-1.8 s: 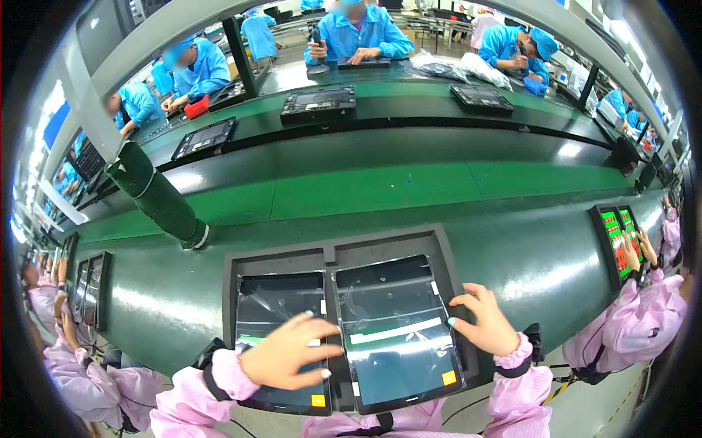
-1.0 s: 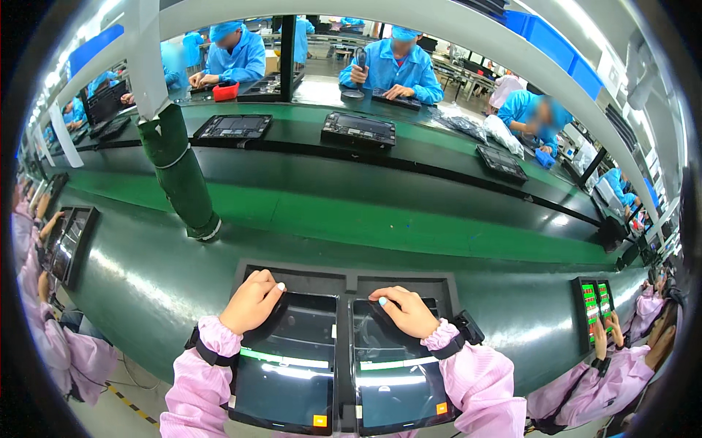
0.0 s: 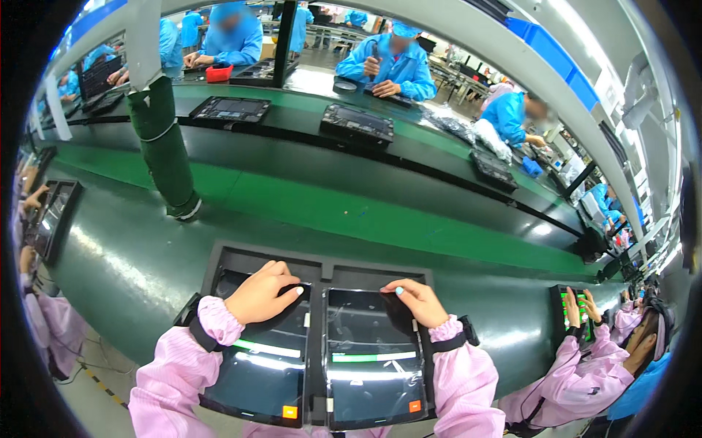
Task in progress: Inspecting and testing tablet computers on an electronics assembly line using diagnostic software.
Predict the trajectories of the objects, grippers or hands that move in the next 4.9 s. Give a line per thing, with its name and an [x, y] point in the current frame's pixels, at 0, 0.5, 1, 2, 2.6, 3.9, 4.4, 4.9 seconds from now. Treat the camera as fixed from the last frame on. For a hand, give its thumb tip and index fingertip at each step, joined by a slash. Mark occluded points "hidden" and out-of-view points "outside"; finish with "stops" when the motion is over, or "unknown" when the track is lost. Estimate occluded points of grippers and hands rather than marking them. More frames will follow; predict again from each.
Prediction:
left hand: [297, 294]/[297, 283] [257, 370]/[269, 354] [238, 375]/[247, 352] [231, 418]/[193, 359] [234, 413]/[194, 351] [274, 417]/[251, 382] [270, 415]/[249, 379] [269, 413]/[251, 378]
right hand: [398, 291]/[386, 289] [400, 288]/[392, 284] [418, 364]/[410, 354] [353, 429]/[363, 405] [344, 425]/[356, 398] [378, 420]/[396, 392] [398, 414]/[428, 386] [387, 415]/[409, 382]

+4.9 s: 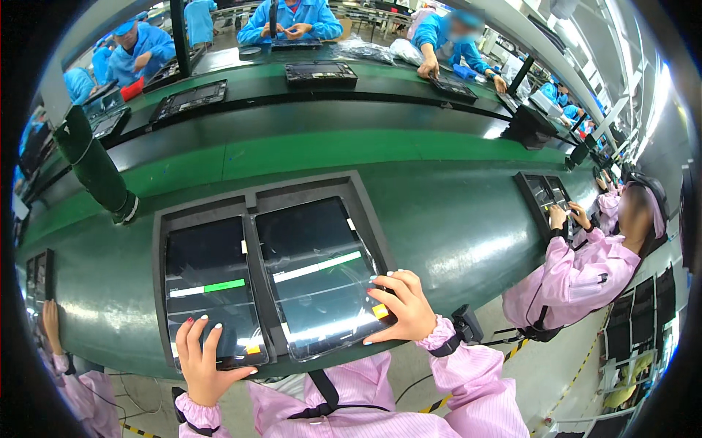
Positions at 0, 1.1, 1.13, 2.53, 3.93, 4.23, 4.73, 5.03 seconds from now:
left hand: [251, 367]/[216, 330] [217, 383]/[161, 335] [217, 383]/[162, 336] [175, 322]/[149, 284] [159, 321]/[143, 298] [147, 325]/[131, 300] [137, 330]/[126, 311] [147, 324]/[137, 303]
right hand: [366, 338]/[371, 293] [329, 359]/[332, 331] [329, 359]/[332, 332] [397, 248]/[395, 228] [387, 300]/[392, 302] [410, 261]/[406, 270] [413, 265]/[412, 271] [406, 271]/[413, 254]

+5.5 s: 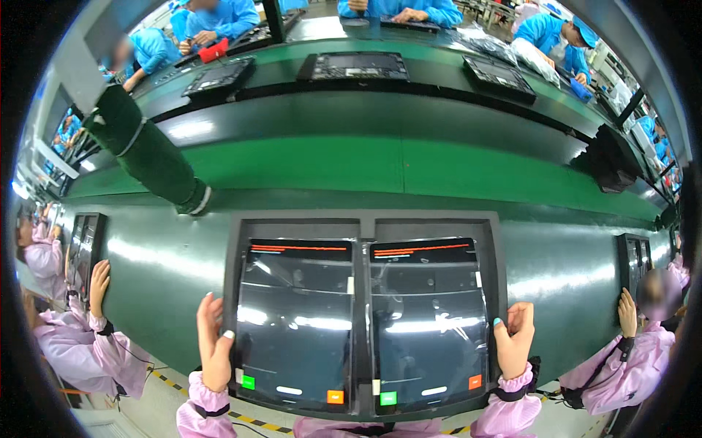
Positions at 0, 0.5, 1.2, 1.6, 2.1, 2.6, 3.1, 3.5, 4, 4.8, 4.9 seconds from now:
left hand: [229, 339]/[210, 293] [246, 376]/[227, 311] [248, 371]/[226, 309] [242, 379]/[227, 311] [244, 348]/[223, 294] [246, 343]/[221, 297] [231, 352]/[212, 302] [225, 353]/[200, 310] [224, 352]/[198, 311] [236, 371]/[198, 310] [238, 374]/[199, 312]
right hand: [497, 323]/[510, 314] [498, 317]/[510, 309] [414, 414]/[408, 408] [491, 369]/[490, 362] [511, 330]/[517, 309] [512, 334]/[516, 313] [513, 338]/[518, 318] [515, 344]/[524, 324] [512, 344]/[523, 324] [455, 410]/[449, 402] [459, 410]/[455, 403]

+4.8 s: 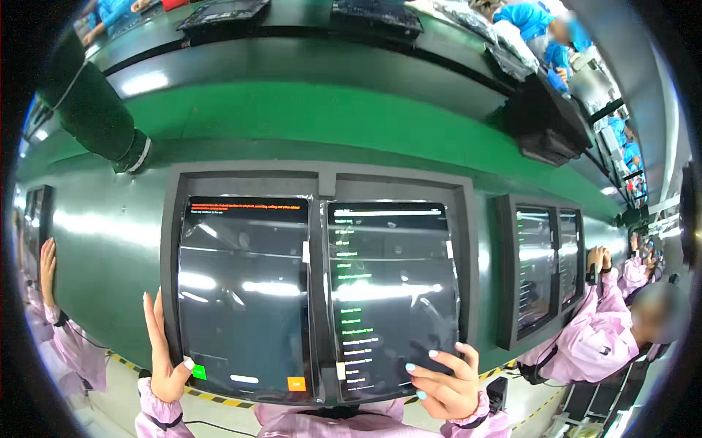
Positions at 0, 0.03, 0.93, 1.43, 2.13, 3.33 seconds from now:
left hand: [190, 361]/[142, 288] [192, 364]/[143, 290] [205, 362]/[167, 293] [199, 357]/[167, 283] [185, 333]/[148, 265] [268, 299]/[260, 255]
right hand: [428, 389]/[421, 380] [433, 389]/[428, 382] [438, 211]/[430, 200] [440, 211]/[432, 199] [437, 208]/[431, 197] [462, 259]/[475, 253]

